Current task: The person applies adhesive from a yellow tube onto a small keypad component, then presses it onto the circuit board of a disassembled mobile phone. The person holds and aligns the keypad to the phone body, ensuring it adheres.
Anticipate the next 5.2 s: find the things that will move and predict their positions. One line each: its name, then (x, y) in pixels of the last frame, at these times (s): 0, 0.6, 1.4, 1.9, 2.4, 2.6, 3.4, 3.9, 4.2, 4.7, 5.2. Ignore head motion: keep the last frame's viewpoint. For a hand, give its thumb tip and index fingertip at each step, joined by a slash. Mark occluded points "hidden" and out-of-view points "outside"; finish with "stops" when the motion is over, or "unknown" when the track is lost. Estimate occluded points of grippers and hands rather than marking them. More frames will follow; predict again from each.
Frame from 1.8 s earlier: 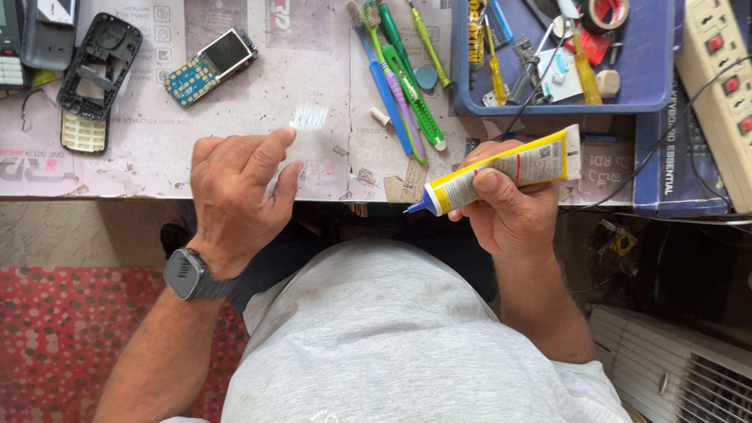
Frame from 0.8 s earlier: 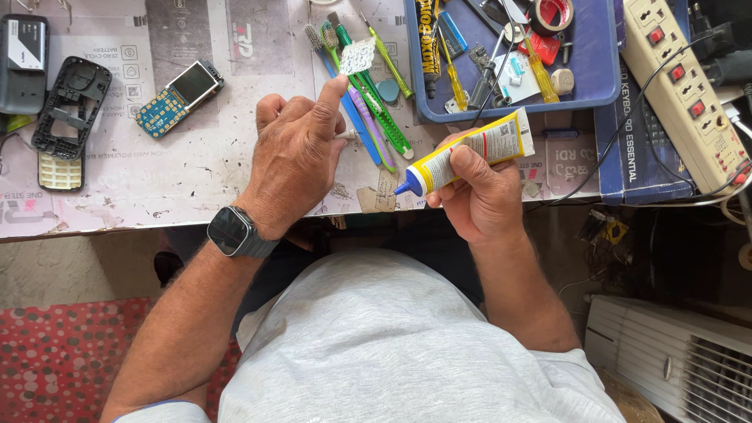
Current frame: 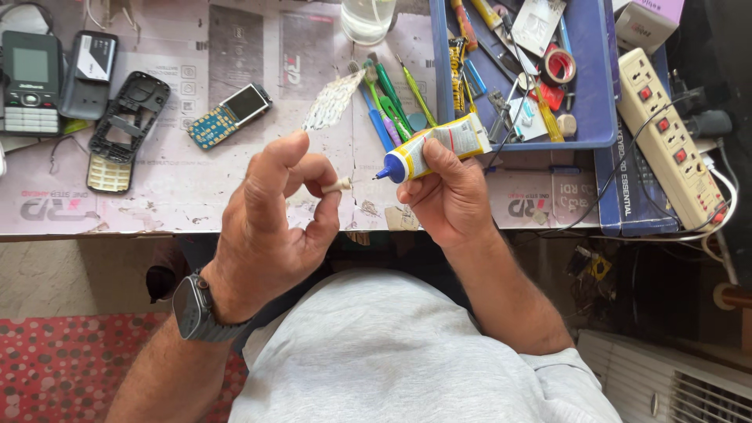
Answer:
yellow adhesive tube: (437, 146) (418, 145) (417, 144) (417, 143) (416, 146) (418, 150) (421, 148) (421, 148) (425, 149) (418, 166) (414, 163)
small white tube cap: (337, 186) (324, 184) (325, 184) (325, 185) (326, 185) (326, 187) (323, 189) (323, 189) (322, 189) (332, 192) (330, 188)
white keypad dome sheet: (334, 100) (319, 101) (324, 104) (325, 108) (327, 104) (329, 107) (325, 113) (325, 113) (326, 112) (338, 126) (325, 111)
left hand: (334, 189)/(295, 134) (327, 190)/(284, 133) (328, 192)/(288, 135) (328, 193)/(287, 135) (329, 193)/(294, 136) (327, 194)/(294, 135) (325, 197)/(290, 138) (325, 196)/(291, 140) (324, 198)/(293, 140) (338, 203)/(309, 145) (336, 195)/(298, 140)
right hand: (438, 144)/(420, 141) (421, 139)/(405, 141) (420, 138)/(403, 140) (420, 140)/(403, 140) (417, 143)/(402, 142) (416, 149)/(401, 144) (420, 146)/(405, 142) (420, 148)/(404, 142) (421, 150)/(407, 143) (406, 172)/(406, 150) (403, 167)/(401, 146)

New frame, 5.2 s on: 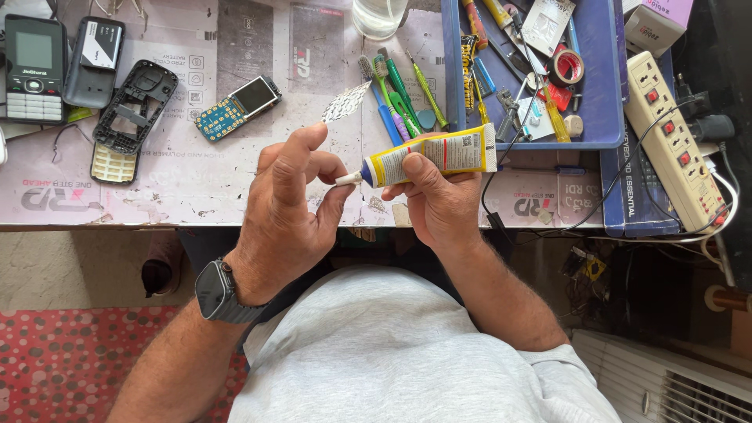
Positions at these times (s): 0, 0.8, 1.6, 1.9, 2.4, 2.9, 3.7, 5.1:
yellow adhesive tube: (428, 156) (419, 152) (417, 155) (412, 149) (410, 151) (407, 144) (501, 63) (502, 70)
small white tube cap: (349, 179) (349, 173) (348, 178) (342, 175) (343, 174) hidden hidden (490, 122)
white keypad dome sheet: (345, 102) (338, 108) (339, 127) (344, 152) (324, 124) (341, 162) (326, 129) (354, 160)
left hand: (352, 187)/(319, 130) (346, 178)/(310, 130) (347, 184)/(315, 148) (350, 182)/(322, 166) (341, 179)/(299, 140) (346, 180)/(321, 170) (328, 171)/(301, 137) (328, 180)/(336, 185)
right hand: (417, 160)/(414, 140) (408, 154)/(404, 140) (405, 159)/(401, 146) (403, 150)/(394, 144) (399, 153)/(395, 138) (395, 147)/(388, 143) (491, 59)/(524, 24) (371, 182)/(341, 140)

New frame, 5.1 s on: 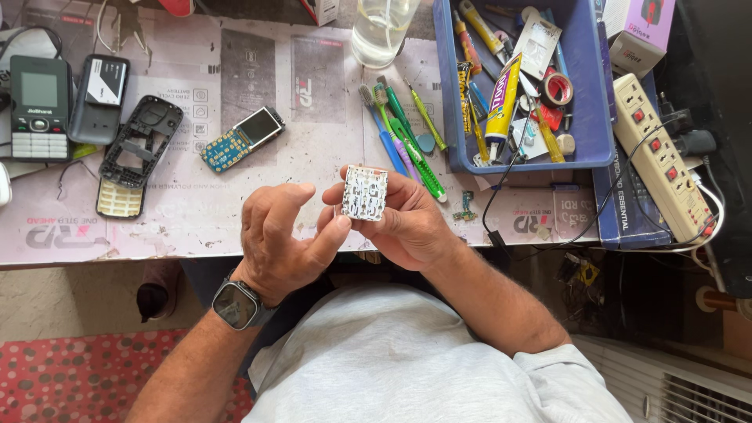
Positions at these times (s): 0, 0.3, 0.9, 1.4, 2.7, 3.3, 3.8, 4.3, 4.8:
white keypad dome sheet: (364, 193) (358, 202) (319, 153) (361, 185) (309, 158) (263, 131) (329, 175) (336, 186) (310, 174)
left hand: (337, 209)/(348, 217) (329, 211)/(338, 220) (324, 222)/(290, 166) (314, 204)/(346, 207) (301, 213)/(280, 172) (282, 192)/(260, 161) (299, 195)/(312, 186) (300, 202)/(320, 207) (294, 182)/(277, 176)
right hand: (382, 214)/(351, 173) (373, 197)/(350, 169) (345, 170)/(339, 149) (347, 180)/(339, 156) (339, 175)/(338, 154) (326, 180)/(329, 163) (328, 188)/(328, 167) (336, 182)/(336, 145) (334, 186)/(336, 155)

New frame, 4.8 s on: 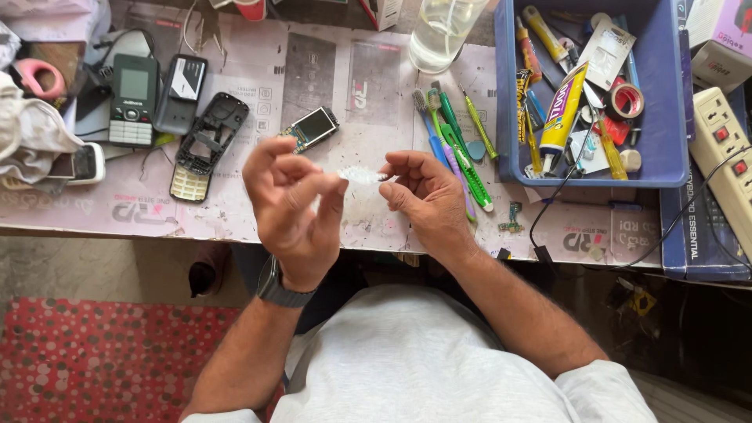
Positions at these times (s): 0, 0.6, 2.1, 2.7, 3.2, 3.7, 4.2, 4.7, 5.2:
white keypad dome sheet: (362, 175) (310, 135) (333, 144) (383, 141) (377, 147) (377, 148) (396, 173) (369, 231) (390, 203)
blue phone circuit board with screen: (302, 134) (302, 134) (302, 134) (302, 134) (302, 134) (317, 133) (310, 135) (327, 152) (311, 156)
left hand: (347, 183)/(333, 176) (301, 153)/(286, 142) (310, 152)/(303, 140) (282, 139)/(260, 120) (304, 144)/(290, 118) (310, 148)/(304, 131) (331, 151)/(334, 126) (355, 165)/(356, 147) (346, 170)/(363, 147)
right hand: (385, 189)/(388, 158) (366, 164)/(371, 140) (347, 157)/(353, 151) (402, 147)/(407, 141) (396, 151)/(400, 146) (397, 151)/(401, 145) (417, 180)/(418, 173) (396, 229)/(390, 225) (411, 208)/(414, 198)

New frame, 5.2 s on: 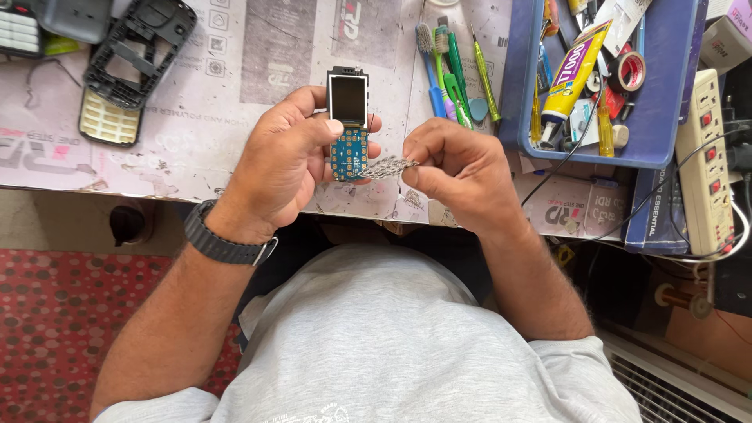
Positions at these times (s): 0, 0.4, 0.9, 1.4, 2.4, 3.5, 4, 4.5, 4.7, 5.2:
white keypad dome sheet: (383, 168) (391, 177) (384, 177) (385, 176) (384, 164) (391, 235) (383, 231) (382, 220) stops
blue phone circuit board with screen: (348, 125) (343, 116) (337, 112) (330, 115) (322, 119) (308, 113) (301, 109) stops
left hand: (333, 124)/(352, 94) (340, 151)/(361, 98) (340, 175)/(368, 98) (343, 174)/(366, 96) (353, 175)/(366, 97) (329, 156)/(363, 93) (321, 147)/(361, 92) stops
right hand: (406, 177)/(411, 166) (414, 179)/(411, 170) (406, 175)/(402, 168) (406, 171)/(403, 165) (405, 161)/(406, 157) (417, 226)/(421, 221) (409, 236)/(419, 235) (413, 227)/(420, 224) (414, 229)/(420, 225) (408, 223)/(414, 222)

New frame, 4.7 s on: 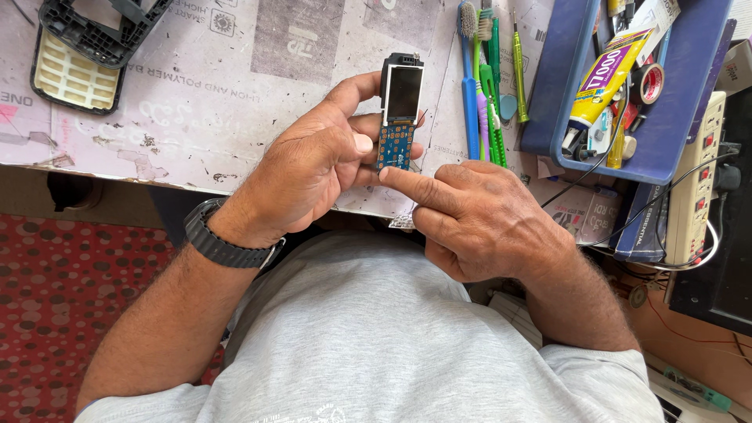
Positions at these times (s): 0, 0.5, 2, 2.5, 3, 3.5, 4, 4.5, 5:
white keypad dome sheet: (402, 221) (398, 222) (407, 159) (402, 160) stops
left hand: (357, 145)/(393, 79) (356, 144)/(394, 78) (366, 159)/(395, 83) (374, 166)/(401, 83) (380, 175)/(404, 83) stops
right hand: (432, 231)/(442, 229) (429, 225)/(439, 226) (435, 155)/(433, 153) (427, 157)/(426, 154) (428, 155)/(425, 150) (425, 154)/(423, 149) stops

